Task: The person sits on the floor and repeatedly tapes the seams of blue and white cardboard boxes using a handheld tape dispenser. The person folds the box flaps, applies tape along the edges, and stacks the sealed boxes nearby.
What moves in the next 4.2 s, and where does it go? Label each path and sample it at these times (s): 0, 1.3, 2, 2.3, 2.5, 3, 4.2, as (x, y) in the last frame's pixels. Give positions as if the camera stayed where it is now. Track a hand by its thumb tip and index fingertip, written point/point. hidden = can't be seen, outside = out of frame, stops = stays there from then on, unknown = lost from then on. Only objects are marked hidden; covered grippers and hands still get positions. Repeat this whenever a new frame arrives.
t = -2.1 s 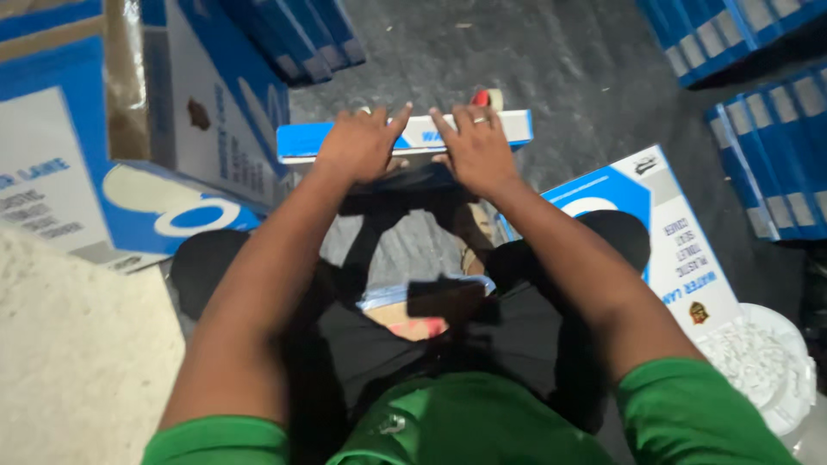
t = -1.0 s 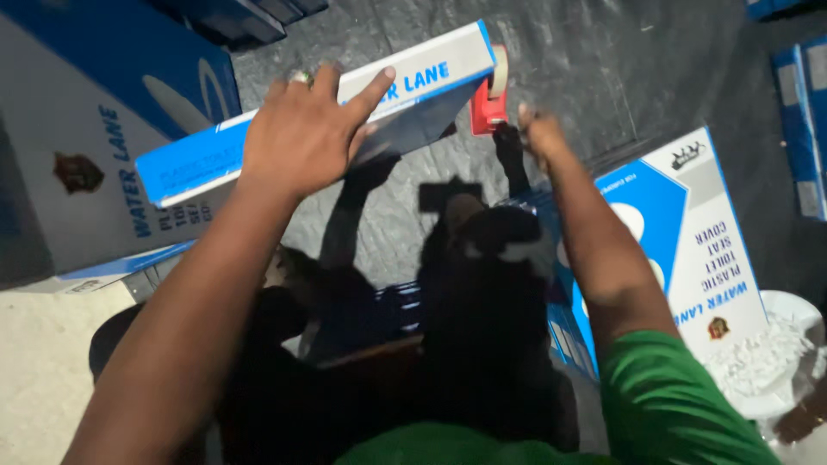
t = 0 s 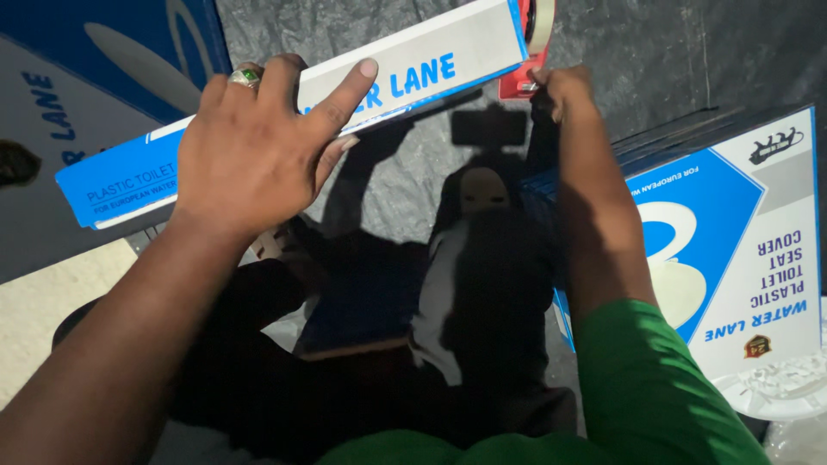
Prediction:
blue and white toilet seat box: (304, 119) (306, 125) (305, 135) (303, 136) (298, 137) (315, 155) (326, 168)
left hand: (339, 143)/(367, 68) (336, 143)/(366, 70) (355, 161)/(389, 100) (361, 153)/(386, 88) (380, 150)/(391, 83) (386, 144)/(434, 101) (394, 164)/(442, 121)
right hand: (530, 69)/(538, 76) (531, 77)/(529, 88) (511, 127)/(521, 105) (492, 96)/(497, 90) (547, 74)/(543, 72) (508, 122)/(507, 128) (507, 107)/(570, 92)

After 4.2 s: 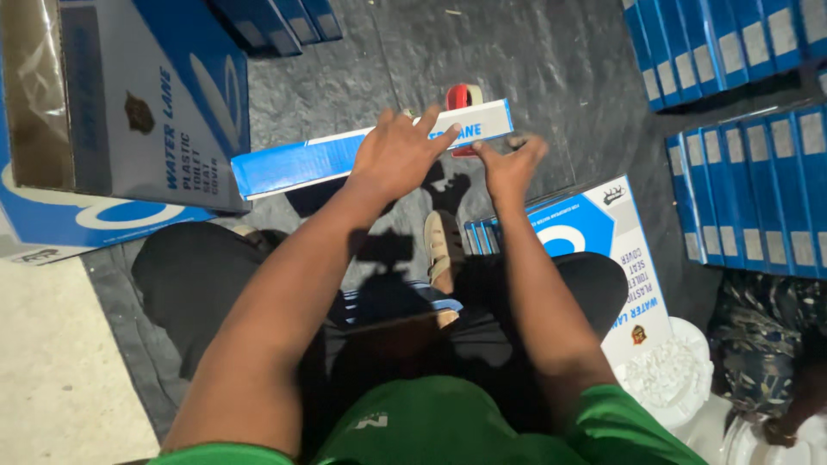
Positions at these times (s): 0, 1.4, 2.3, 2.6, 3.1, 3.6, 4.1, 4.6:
blue and white toilet seat box: (375, 152) (388, 104) (394, 85) (392, 81) (375, 87) (379, 84) (400, 71) (393, 79)
left hand: (424, 150)/(455, 127) (337, 153)/(347, 105) (296, 153)/(304, 119) (292, 150)/(307, 109) (290, 147)/(301, 104) (291, 145)/(306, 104) (330, 138)/(326, 105) (349, 134)/(341, 101)
right hand: (474, 146)/(510, 139) (483, 81)/(494, 26) (469, 138)/(468, 141) (467, 143)/(469, 156) (468, 151)/(469, 153) (455, 153)/(453, 160) (453, 115)/(449, 119) (382, 98)/(384, 107)

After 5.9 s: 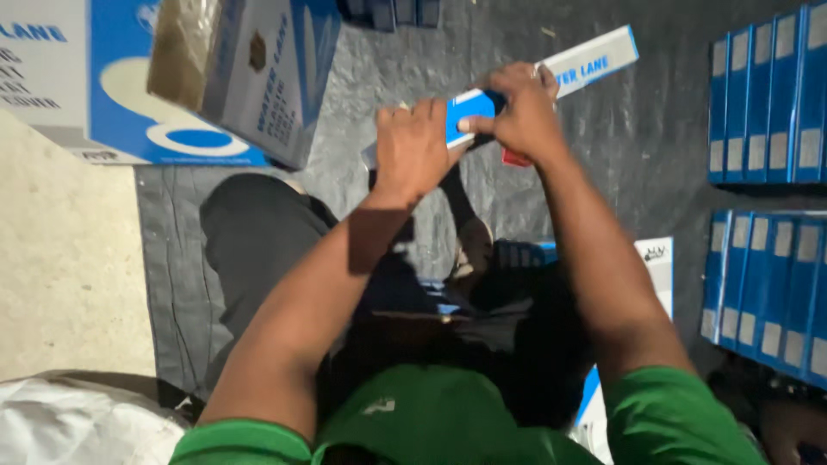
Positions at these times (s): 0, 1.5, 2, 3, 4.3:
blue and white toilet seat box: (510, 101) (570, 185) (752, 401) (621, 357) (630, 365)
blue and white toilet seat box: (256, 71) (256, 71) (256, 71) (256, 71) (242, 43)
left hand: (469, 142)/(443, 112) (385, 91)/(343, 72) (620, 234)/(634, 191) (536, 263)/(545, 234) (142, 93)/(126, 83)
right hand: (465, 124)/(479, 92) (621, 228)/(614, 207) outside/(707, 451) (597, 404)/(593, 407) (531, 234)/(549, 219)

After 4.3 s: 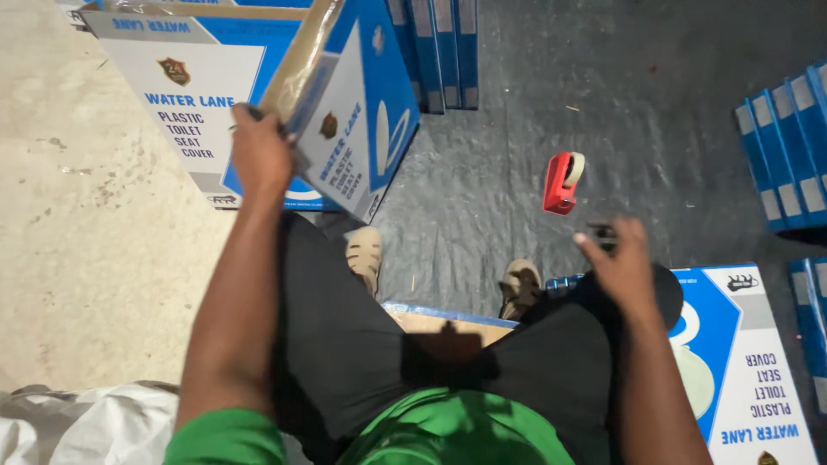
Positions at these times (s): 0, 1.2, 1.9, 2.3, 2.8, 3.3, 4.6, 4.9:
blue and white toilet seat box: (342, 110) (479, 167) (500, 170) (500, 165) (490, 180) (479, 189) (473, 195) (470, 192)
left hand: (280, 128)/(271, 122) (379, 143)/(367, 134) (407, 138)/(379, 110) (416, 132)/(400, 118) (415, 129)/(396, 126) (409, 132)/(393, 93) (471, 204)/(489, 156) (471, 194)/(497, 166)
right hand: (579, 240)/(595, 227) (556, 155)/(595, 145) (590, 158)/(605, 145) (586, 151)/(589, 141) (587, 160)/(588, 160) (558, 179)/(586, 143) (515, 214)/(524, 166) (522, 205)/(532, 161)

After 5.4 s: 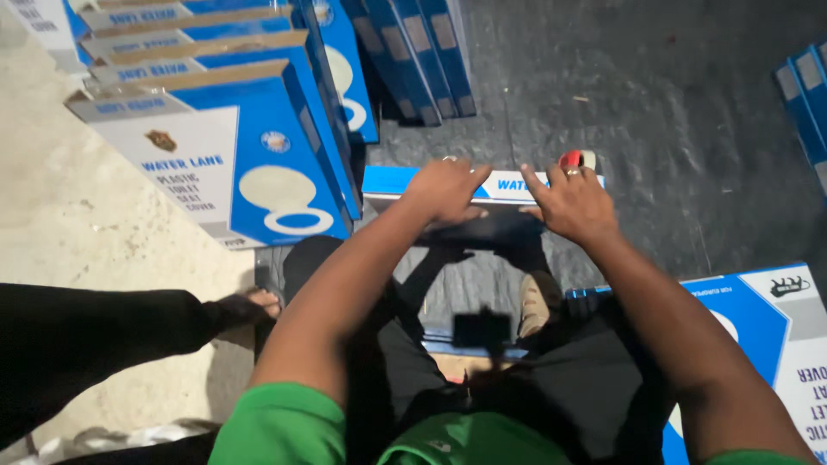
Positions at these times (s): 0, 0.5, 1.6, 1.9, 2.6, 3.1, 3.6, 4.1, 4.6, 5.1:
blue and white toilet seat box: (481, 196) (463, 196) (470, 178) (470, 180) (470, 180) (468, 180) (474, 181) (463, 177) (465, 188) (468, 193)
left hand: (483, 215)/(488, 169) (514, 215)/(532, 169) (497, 202)/(519, 159) (498, 202)/(518, 161) (496, 203)/(515, 162) (495, 204)/(513, 163) (495, 206)/(522, 175) (510, 194)/(530, 170) (526, 190)/(541, 181) (528, 198)/(543, 190)
right hand: (527, 215)/(526, 169) (560, 196)/(572, 162) (580, 207)/(586, 206) (580, 197)/(578, 201) (583, 208)/(580, 210) (586, 214)/(587, 216) (577, 213)/(574, 218) (638, 189)/(632, 197) (597, 201)/(594, 206) (571, 197)/(571, 209)

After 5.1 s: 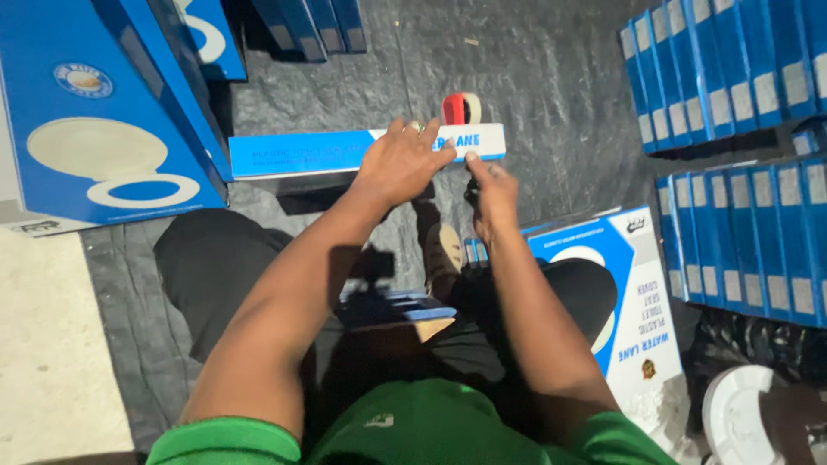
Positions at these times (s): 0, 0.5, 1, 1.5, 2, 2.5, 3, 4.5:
blue and white toilet seat box: (366, 155) (366, 160) (366, 155) (399, 121) (413, 110) (413, 123) stops
left hand: (433, 160)/(447, 150) (432, 165)/(446, 154) (436, 164)/(444, 151) (349, 156)/(364, 104) (313, 170)/(319, 125) (308, 173)/(314, 125) (301, 177)/(313, 126) (301, 174)/(316, 122)
right hand: (472, 156)/(472, 168) (461, 169)/(492, 130) (472, 131)/(483, 119) (481, 121)/(498, 66) (490, 147)/(491, 151) (473, 149)/(471, 144) (466, 156)/(463, 161) (459, 175)/(457, 180)

